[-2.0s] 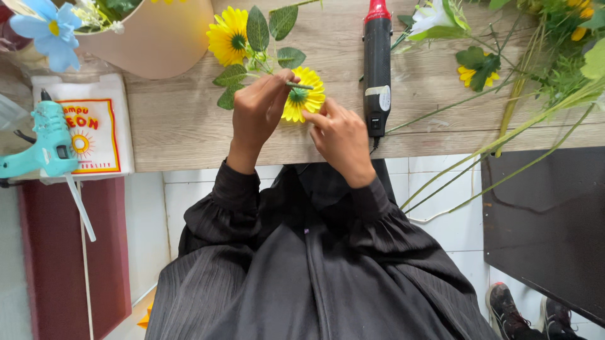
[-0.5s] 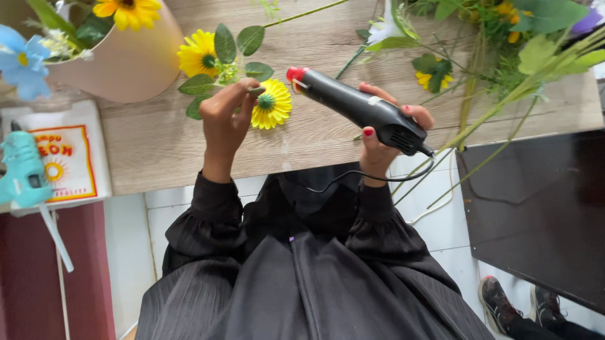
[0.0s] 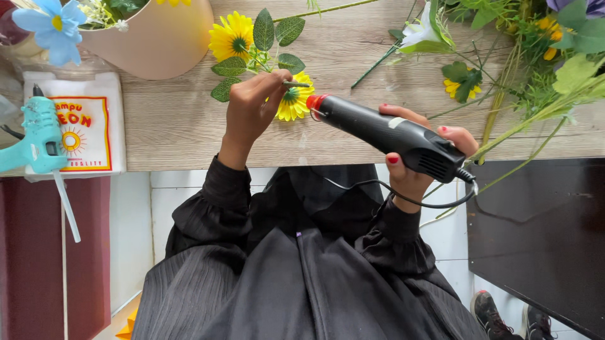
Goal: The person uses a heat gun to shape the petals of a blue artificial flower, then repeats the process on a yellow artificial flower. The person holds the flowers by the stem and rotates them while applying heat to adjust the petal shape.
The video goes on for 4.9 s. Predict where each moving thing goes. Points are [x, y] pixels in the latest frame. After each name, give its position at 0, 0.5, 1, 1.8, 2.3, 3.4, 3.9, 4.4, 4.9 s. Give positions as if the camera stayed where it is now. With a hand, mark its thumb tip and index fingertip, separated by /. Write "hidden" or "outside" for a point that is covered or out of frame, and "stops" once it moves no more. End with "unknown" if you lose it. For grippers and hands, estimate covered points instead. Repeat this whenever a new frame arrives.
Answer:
black heat gun with red nozzle: [386, 135] [369, 122] [366, 120] [371, 118] [358, 125] [354, 132] [356, 141] [369, 133] [385, 93]
left hand: [286, 83]/[292, 81] [288, 84]/[294, 82] [288, 84]/[295, 83] [269, 80]/[279, 81] [267, 79]/[280, 78] [268, 74]/[273, 74] [265, 75]/[275, 79] [273, 79]/[284, 83] [242, 75]/[241, 81]
right hand: [386, 161]/[441, 132] [340, 141]/[398, 101] [350, 134]/[377, 96] [350, 136]/[385, 96] [343, 139]/[380, 114] [345, 155]/[379, 130] [340, 158]/[357, 127] [340, 149]/[367, 119] [361, 119]/[386, 103]

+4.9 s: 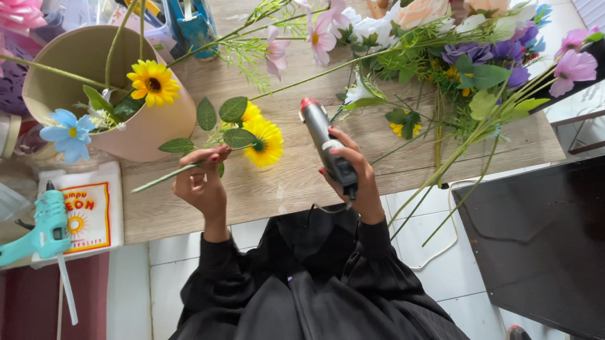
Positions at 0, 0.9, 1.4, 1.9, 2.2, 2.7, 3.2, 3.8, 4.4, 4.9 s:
black heat gun with red nozzle: [328, 144] [311, 149] [306, 141] [313, 139] stops
yellow artificial flower sprig with two blooms: [241, 138] [273, 132] [287, 131] [307, 126] [315, 141] [305, 157] [301, 166] [302, 168] [303, 174] [300, 174]
left hand: [215, 149]/[215, 154] [222, 145]/[224, 136] [234, 141]/[237, 132] [258, 145]/[258, 133] [254, 164]/[267, 172] [288, 168]/[281, 161] [286, 168]/[286, 173] [283, 168]/[287, 170] [282, 173]/[288, 174] [279, 174]/[280, 175]
right hand: [318, 167]/[332, 152] [315, 170]/[307, 163] [322, 161]/[300, 154] [298, 153]/[314, 119] [300, 159]/[321, 121] [294, 178]/[304, 141] [298, 167]/[294, 157] [290, 177]/[292, 161] [293, 170]/[292, 166] [285, 178]/[288, 160]

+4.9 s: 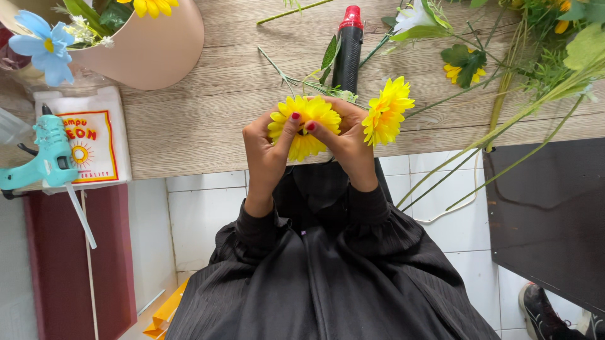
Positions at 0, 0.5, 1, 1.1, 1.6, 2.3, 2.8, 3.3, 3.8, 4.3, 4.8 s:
black heat gun with red nozzle: [346, 73] [346, 73] [346, 73] [346, 73] [346, 73] [346, 73] [334, 76] [421, 95] [424, 113] [429, 158] [382, 183]
yellow artificial flower sprig with two blooms: [323, 117] [320, 117] [324, 114] [326, 115] [331, 108] [313, 90] [282, 96] [285, 91] [284, 94] [281, 94] [280, 97]
left hand: [298, 116]/[300, 116] [293, 110]/[284, 83] [314, 141]/[281, 85] [309, 137]/[283, 86] [306, 146]/[295, 102] [279, 76]/[290, 77] [249, 79]/[264, 79] [252, 83]/[265, 82] [251, 88]/[262, 87] [250, 85]/[261, 86] [257, 87]/[272, 92]
right hand: [305, 121]/[310, 98] [294, 136]/[301, 112] [313, 111]/[312, 108] [320, 110]/[316, 107] [337, 100]/[322, 95] [387, 105]/[387, 79] [345, 98]/[318, 77] [410, 116]/[428, 81] [381, 138]/[450, 118] [388, 192]/[473, 166] [360, 203]/[436, 200]

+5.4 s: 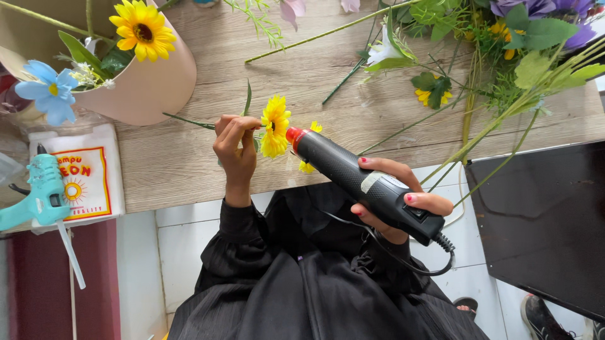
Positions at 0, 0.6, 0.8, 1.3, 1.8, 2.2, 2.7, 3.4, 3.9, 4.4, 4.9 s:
black heat gun with red nozzle: [365, 184] [361, 176] [364, 181] [373, 187] [372, 184] [372, 185] [371, 193] [372, 192] [370, 199] [375, 191] [382, 204]
right hand: [351, 211]/[408, 196] [354, 209]/[411, 194] [355, 211]/[412, 195] [368, 222]/[435, 203] [376, 216]/[428, 203] [376, 222]/[431, 209] [371, 226]/[431, 214] [360, 223]/[383, 185] [363, 231]/[431, 224] [369, 226]/[435, 217] [373, 236]/[444, 226]

